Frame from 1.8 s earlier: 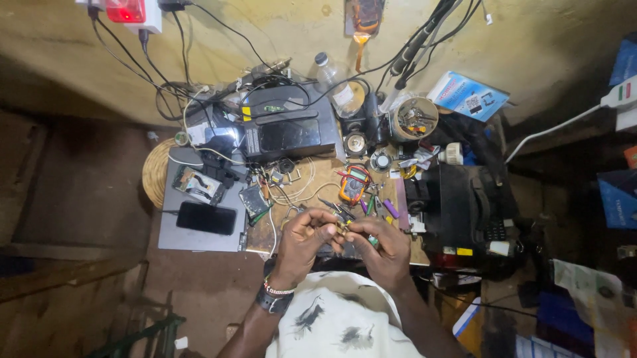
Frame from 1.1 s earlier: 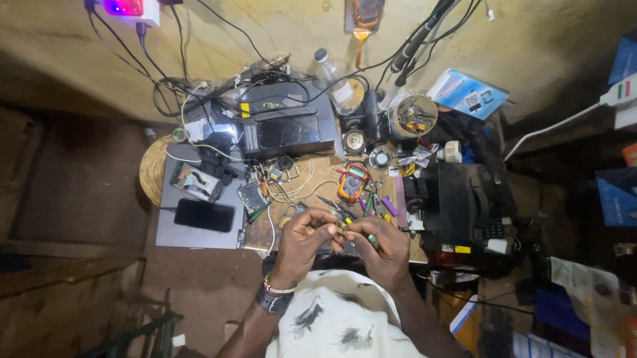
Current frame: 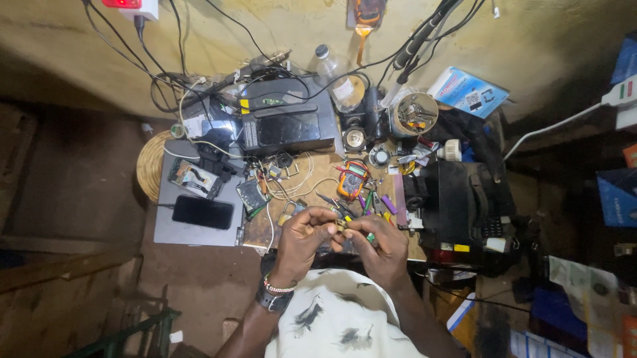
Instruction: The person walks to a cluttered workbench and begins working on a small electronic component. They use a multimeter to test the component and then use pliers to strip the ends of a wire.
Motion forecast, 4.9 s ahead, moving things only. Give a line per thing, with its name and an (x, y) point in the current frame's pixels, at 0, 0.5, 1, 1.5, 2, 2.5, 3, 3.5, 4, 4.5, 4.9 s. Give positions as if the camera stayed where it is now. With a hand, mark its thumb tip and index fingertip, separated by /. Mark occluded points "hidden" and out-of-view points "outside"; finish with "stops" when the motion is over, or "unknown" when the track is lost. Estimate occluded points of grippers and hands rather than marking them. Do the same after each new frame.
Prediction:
small brass padlock: (340, 227) (342, 227) (343, 229) (348, 231) (351, 233) (351, 231) (348, 235) (345, 234) (332, 229) (308, 222) (299, 213)
left hand: (336, 225)/(336, 215) (339, 227)/(338, 215) (336, 226)/(339, 217) (336, 226)/(341, 224) (330, 219)/(336, 237) (343, 232)/(345, 222) (337, 229)/(343, 227) (337, 235)/(341, 237) (317, 223)/(322, 227) (293, 216)/(297, 226) (285, 214)/(288, 224)
right hand: (346, 231)/(350, 223) (346, 232)/(348, 224) (342, 235)/(348, 218) (347, 238)/(354, 223) (352, 239)/(356, 223) (352, 236)/(356, 219) (353, 241)/(357, 217) (347, 238)/(348, 225) (338, 246)/(338, 226) (330, 231)/(327, 216) (319, 235)/(318, 218)

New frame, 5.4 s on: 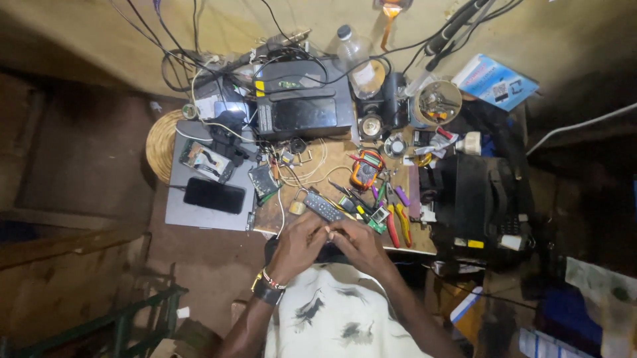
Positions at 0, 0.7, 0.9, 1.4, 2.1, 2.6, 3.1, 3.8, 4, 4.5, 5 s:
gray remote control: (325, 209) (325, 209) (325, 209) (325, 209) (311, 203) (310, 200) hidden hidden hidden hidden (319, 214)
left hand: (325, 228)/(325, 232) (285, 220)/(285, 221) (277, 221)/(276, 223) (246, 220)/(248, 222) (228, 213)/(231, 216) (243, 211)/(247, 214) (228, 214)/(232, 214) (196, 212)/(200, 213) (212, 210)/(214, 209) (241, 207)/(240, 206) (254, 202)/(253, 198)
right hand: (329, 234)/(327, 228) (341, 221)/(340, 221) (336, 213)/(335, 212) (323, 176)/(320, 175) (331, 200)/(331, 203) (322, 199)/(324, 194) (289, 185)/(284, 174) (292, 179)/(286, 169) (295, 178)/(283, 165) (304, 187)/(298, 168) (290, 187)/(290, 162)

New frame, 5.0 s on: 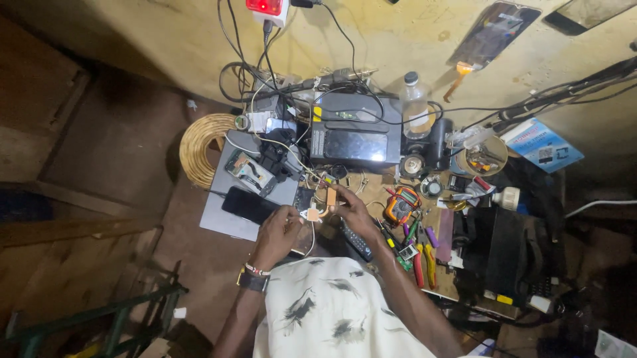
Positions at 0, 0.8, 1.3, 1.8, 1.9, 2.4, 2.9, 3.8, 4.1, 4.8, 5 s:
heatsink with curved copper pipe: (324, 207) (306, 216) (288, 204) (291, 204) (291, 203) (289, 204) (293, 203) (303, 205) stops
left hand: (300, 222)/(298, 217) (291, 223)/(295, 216) (267, 216)/(269, 202) (273, 211)/(271, 201) (273, 212)/(272, 201) (271, 212)/(274, 208) (276, 212)/(278, 209) (291, 210)/(293, 215) (289, 211)/(291, 220) (287, 210)/(291, 217) (293, 214)/(296, 219)
right hand: (331, 210)/(334, 186) (322, 213)/(322, 203) (311, 223)/(305, 208) (314, 214)/(310, 200) (313, 214)/(310, 200) (316, 212)/(307, 202) (318, 206)/(313, 210) (314, 212)/(311, 205) (311, 216)/(310, 206) (313, 211)/(308, 209) (322, 204)/(318, 214)

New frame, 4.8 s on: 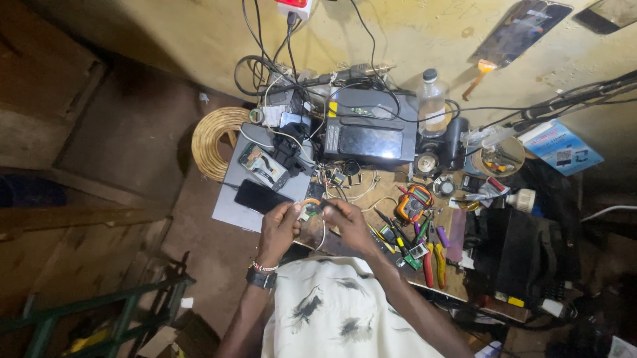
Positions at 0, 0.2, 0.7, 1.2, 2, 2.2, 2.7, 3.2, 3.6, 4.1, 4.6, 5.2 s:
heatsink with curved copper pipe: (313, 202) (316, 203) (314, 205) (312, 203) (308, 197) (307, 198) (307, 199) (307, 196) (309, 197) (309, 201) (308, 202) (300, 206)
left hand: (299, 207)/(302, 214) (305, 211)/(308, 216) (302, 214)/(305, 217) (295, 210)/(301, 214) (286, 215)/(289, 203) (285, 214)/(289, 204) (298, 214)/(297, 207) (302, 213)/(304, 214) (304, 216)/(305, 209) (303, 218)/(304, 218) (302, 218)/(300, 225) (302, 221)/(302, 221)
right hand: (325, 208)/(320, 206) (334, 202)/(330, 211) (331, 204)/(331, 212) (326, 211)/(326, 209) (324, 211)/(321, 204) (324, 212)/(321, 204) (321, 216)/(320, 208) (323, 215)/(320, 200) (322, 216)/(319, 202) (322, 221)/(319, 206) (323, 221)/(319, 212) (311, 228)/(303, 219)

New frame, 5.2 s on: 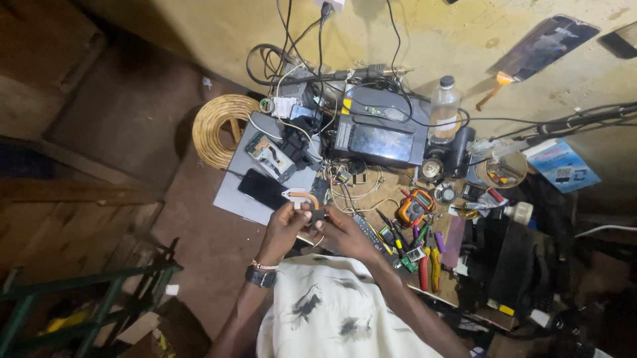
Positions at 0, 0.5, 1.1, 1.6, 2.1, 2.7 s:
heatsink with curved copper pipe: (308, 199) (292, 210) (250, 219) (243, 210) (235, 200) (233, 199)
left hand: (308, 214)/(307, 214) (287, 209)/(297, 217) (247, 221)/(252, 222) (242, 213)/(244, 213) (240, 206)/(225, 203) (243, 215)/(222, 204)
right hand: (318, 222)/(311, 213) (307, 233)/(301, 231) (327, 215)/(323, 216) (317, 216)/(312, 217) (324, 216)/(317, 216) (327, 213)/(321, 215)

